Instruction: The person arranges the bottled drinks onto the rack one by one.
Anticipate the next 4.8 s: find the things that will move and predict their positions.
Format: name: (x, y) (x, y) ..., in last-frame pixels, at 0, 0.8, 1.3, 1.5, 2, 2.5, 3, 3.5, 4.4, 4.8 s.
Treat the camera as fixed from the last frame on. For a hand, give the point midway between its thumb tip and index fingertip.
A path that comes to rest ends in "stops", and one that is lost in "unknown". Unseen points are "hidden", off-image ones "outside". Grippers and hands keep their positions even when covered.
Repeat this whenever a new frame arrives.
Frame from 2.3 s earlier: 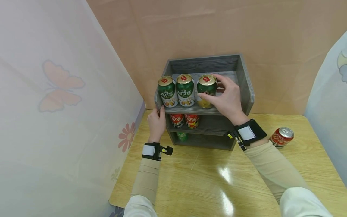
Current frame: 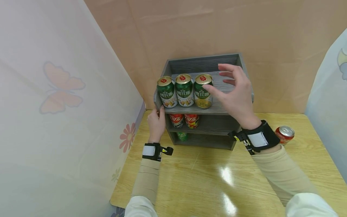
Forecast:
right hand: (216, 75) (261, 56) (292, 53) (298, 58) (302, 73) (302, 85) (299, 96) (297, 106) (293, 123) (293, 127)

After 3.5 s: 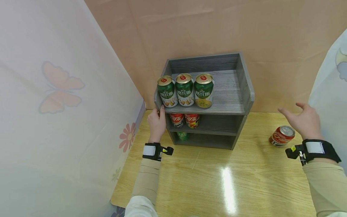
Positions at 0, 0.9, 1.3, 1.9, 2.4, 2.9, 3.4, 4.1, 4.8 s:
red cola can: (282, 136) (282, 136) (282, 136) (282, 136) (282, 136) (283, 137) (284, 139) (286, 143) (287, 141)
right hand: (298, 105) (294, 122) (294, 127) (294, 133) (294, 134) (293, 135) (291, 139) (296, 145) (295, 143)

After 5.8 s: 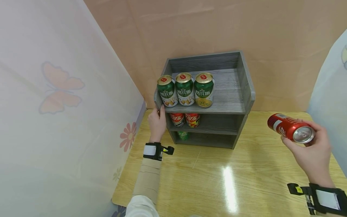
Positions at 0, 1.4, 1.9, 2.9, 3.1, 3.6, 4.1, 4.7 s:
red cola can: (290, 128) (273, 117) (234, 128) (217, 131) (217, 130) (215, 125) (209, 120) (207, 120)
right hand: (301, 131) (285, 124) (245, 133) (224, 134) (224, 132) (218, 124) (212, 115) (211, 113)

